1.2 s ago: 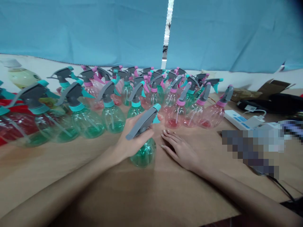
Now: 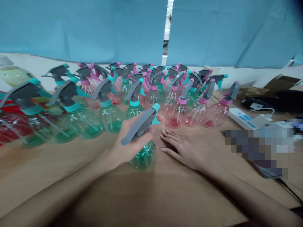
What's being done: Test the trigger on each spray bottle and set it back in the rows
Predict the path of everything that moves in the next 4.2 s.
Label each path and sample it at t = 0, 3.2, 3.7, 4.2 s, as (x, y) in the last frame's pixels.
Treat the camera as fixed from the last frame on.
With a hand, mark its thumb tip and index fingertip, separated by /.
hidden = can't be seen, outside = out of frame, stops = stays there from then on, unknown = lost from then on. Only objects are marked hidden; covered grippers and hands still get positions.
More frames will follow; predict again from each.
left hand: (154, 131)/(159, 125) (158, 136)/(165, 116) (161, 132)/(161, 119) (160, 129)/(159, 129)

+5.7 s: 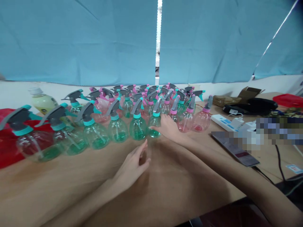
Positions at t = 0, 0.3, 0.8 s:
left hand: (149, 159)/(147, 141) (158, 149)/(157, 137) (169, 138)/(170, 133)
right hand: (151, 127)/(158, 118) (166, 127)/(168, 116) (168, 119)/(175, 109)

